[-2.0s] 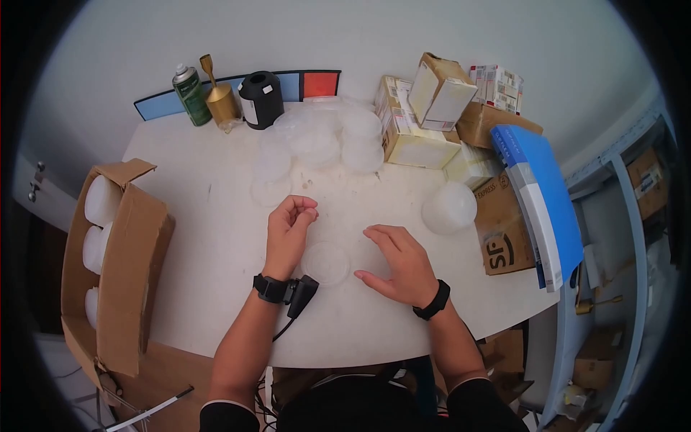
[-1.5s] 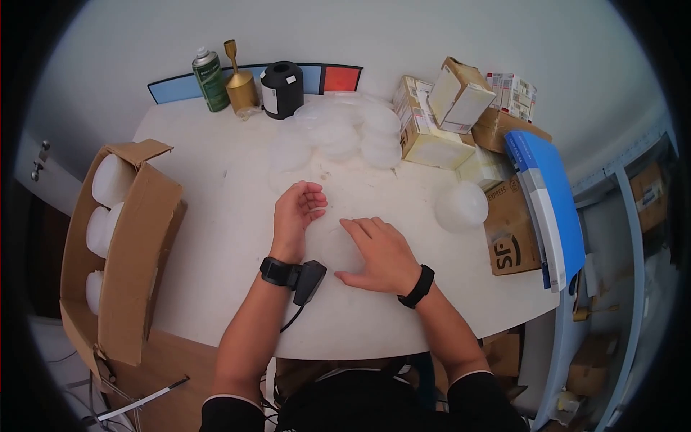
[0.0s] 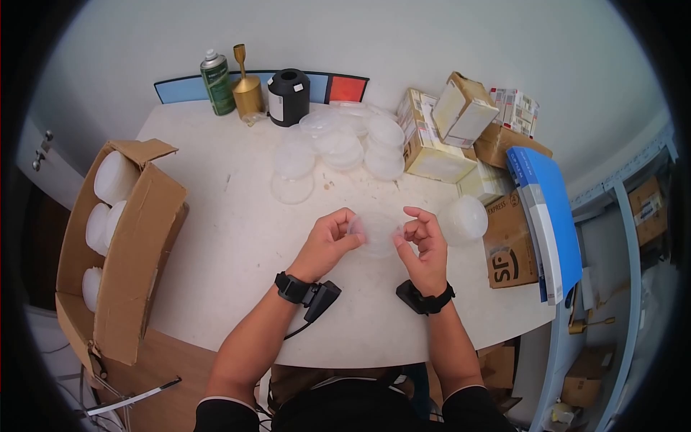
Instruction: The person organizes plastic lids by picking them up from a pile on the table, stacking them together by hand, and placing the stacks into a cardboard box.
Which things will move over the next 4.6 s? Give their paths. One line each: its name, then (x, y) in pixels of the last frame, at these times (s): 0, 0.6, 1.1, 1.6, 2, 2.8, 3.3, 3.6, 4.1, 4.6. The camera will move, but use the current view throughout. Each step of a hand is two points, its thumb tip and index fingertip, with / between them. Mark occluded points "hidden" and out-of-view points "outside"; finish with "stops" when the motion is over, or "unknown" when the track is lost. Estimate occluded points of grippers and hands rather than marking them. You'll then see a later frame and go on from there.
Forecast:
clear plastic lid: (376, 234) (374, 231) (427, 218) (474, 218) hidden hidden hidden hidden hidden hidden
stack of white plastic lids: (463, 219) (463, 219) (463, 219) (463, 219) (465, 220) (416, 217) (373, 214) (206, 173) (82, 256) (93, 263)
left hand: (364, 237)/(364, 231) (367, 237)/(371, 231) (358, 223)/(363, 226) (357, 225)/(359, 225) (355, 224)/(358, 224) (418, 221)/(400, 224) (367, 210)/(340, 200) (166, 179)/(187, 154) (60, 254)/(72, 233) (76, 262)/(85, 245)
right hand: (396, 239)/(405, 212) (371, 257)/(389, 224) (417, 243)/(441, 210) (475, 238)/(488, 207) (476, 228)/(486, 203) (420, 219)/(430, 205) (380, 218)/(383, 201) (392, 229)/(388, 210) (405, 227)/(398, 219) (403, 240)/(396, 229)

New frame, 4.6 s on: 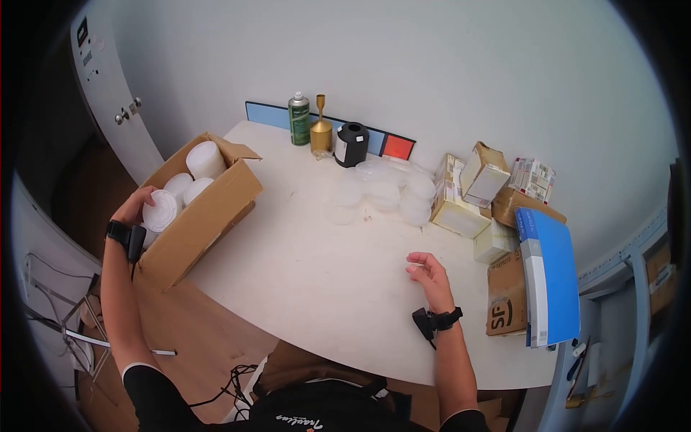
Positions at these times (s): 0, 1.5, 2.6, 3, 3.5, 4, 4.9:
pile of clear plastic lids: (382, 190) (382, 190) (382, 190) (382, 190) (382, 190) (382, 190) (403, 183)
left hand: (150, 202)/(162, 196) (154, 210)/(168, 207) (207, 224)/(203, 219) (144, 378)/(140, 360) (364, 377)/(370, 364) (405, 243)/(409, 232) (410, 173)/(403, 152)
right hand: (412, 266)/(409, 259) (419, 266)/(416, 265) (415, 269)/(412, 266) (411, 269)/(409, 267) (414, 271)/(411, 269) (414, 270)/(411, 268) (409, 182)/(425, 165)

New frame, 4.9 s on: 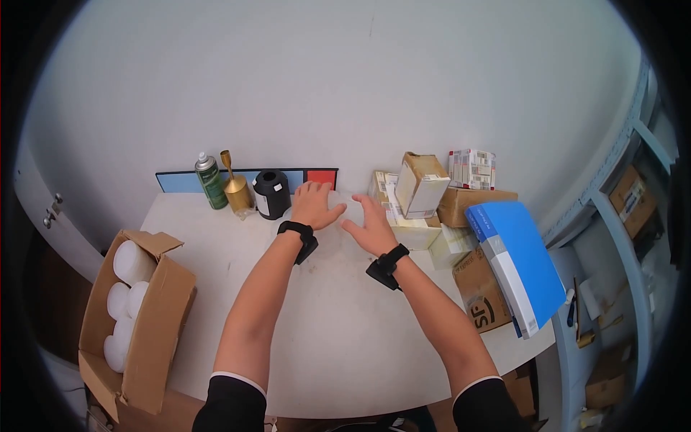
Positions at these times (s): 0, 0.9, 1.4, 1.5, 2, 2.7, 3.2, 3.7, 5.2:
pile of clear plastic lids: (337, 219) (332, 240) (341, 279) (340, 282) (340, 282) (332, 278) (328, 284) (339, 286) (324, 273)
left hand: (342, 208)/(328, 186) (336, 238)/(316, 216) (319, 263)/(307, 244) (318, 262)/(308, 249) (282, 272)/(272, 259) (281, 273)/(283, 266) (291, 283)/(285, 270) (327, 329)/(309, 271) (309, 298)/(322, 306)
right hand: (343, 222)/(355, 197) (325, 225)/(341, 212) (376, 271)/(377, 257) (399, 272)/(395, 265) (415, 283)/(414, 282) (415, 285)/(411, 285) (404, 284)/(405, 284) (404, 310)/(405, 311) (392, 310)/(387, 302)

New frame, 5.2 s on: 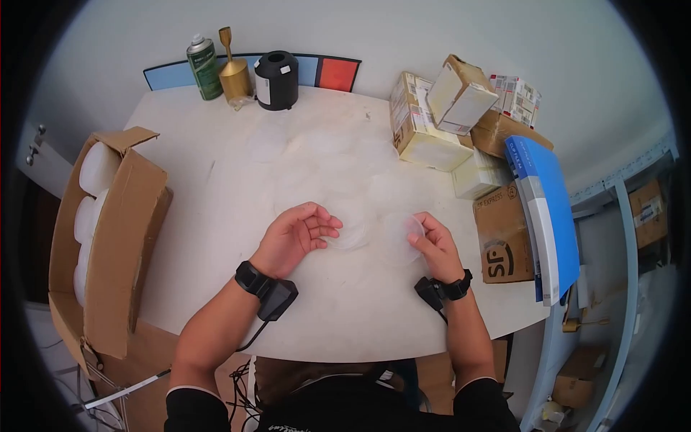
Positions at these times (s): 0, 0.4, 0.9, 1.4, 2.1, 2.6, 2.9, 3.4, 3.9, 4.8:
small stack of clear plastic lids: (399, 240) (369, 273) (366, 263) (353, 262) (353, 250) (355, 251) (356, 253) (343, 258) (335, 259) (327, 246)
clear plastic lid: hidden hidden (414, 193) (416, 196) (366, 253) (362, 251) hidden hidden hidden hidden
clear plastic lid: hidden hidden hidden hidden hidden hidden hidden (393, 194) (400, 192) (355, 257)
left hand: (309, 206)/(324, 218) (344, 246)/(348, 245) (352, 257)/(352, 256) (347, 246)/(356, 255) (338, 233)/(354, 242) (336, 235)/(358, 235) (334, 233)/(359, 234) (340, 259)/(364, 229) (333, 262)/(365, 231) (330, 254)/(355, 222)
right hand: (409, 235)/(404, 224) (375, 273)/(368, 244) (415, 229)/(423, 198) (411, 212)/(438, 183) (354, 279)/(377, 219) (354, 278)/(375, 218) (353, 278)/(373, 219) (344, 284)/(355, 227) (424, 213)/(423, 171) (368, 270)/(362, 248)

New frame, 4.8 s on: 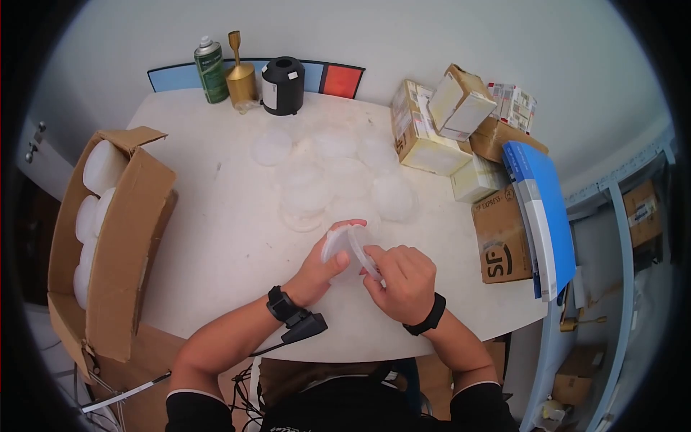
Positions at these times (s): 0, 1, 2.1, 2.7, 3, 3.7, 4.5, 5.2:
small stack of clear plastic lids: (338, 246) (340, 254) stops
clear plastic lid: (393, 198) (393, 198) (398, 198) (347, 260) hidden hidden hidden hidden
left hand: (344, 253)/(363, 224) (319, 242)/(364, 228) (338, 241)/(362, 230) (322, 237)/(365, 230) (319, 236)/(362, 233) (340, 246)/(369, 237) (345, 241)/(368, 234) (348, 258)/(366, 227)
right hand: (377, 269)/(372, 247) (350, 282)/(348, 280) (400, 225)/(420, 180) (355, 290)/(355, 227) (359, 286)/(351, 234) (382, 243)/(398, 190) (394, 219)/(419, 175) (386, 235)/(405, 186)

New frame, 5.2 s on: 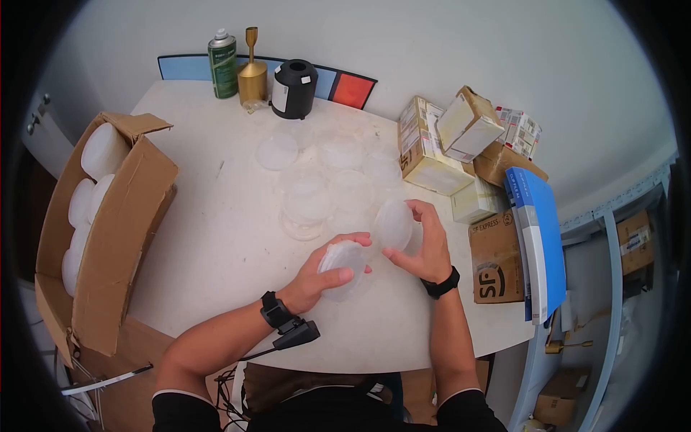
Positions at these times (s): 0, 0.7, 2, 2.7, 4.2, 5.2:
small stack of clear plastic lids: (342, 268) (340, 265) (338, 265) (329, 256) (348, 266) (341, 262)
clear plastic lid: (394, 226) (416, 233) (386, 251) (377, 249) hidden hidden
left hand: (351, 272)/(368, 241) (350, 269)/(366, 240) (341, 261)/(357, 238) (330, 247)/(348, 230) (371, 295)/(358, 236) (360, 277)/(354, 238)
right hand: (386, 250)/(409, 204) (402, 266)/(420, 209) (365, 277)/(393, 224) (375, 270)/(384, 220) (367, 266)/(370, 232) (390, 245)/(403, 211)

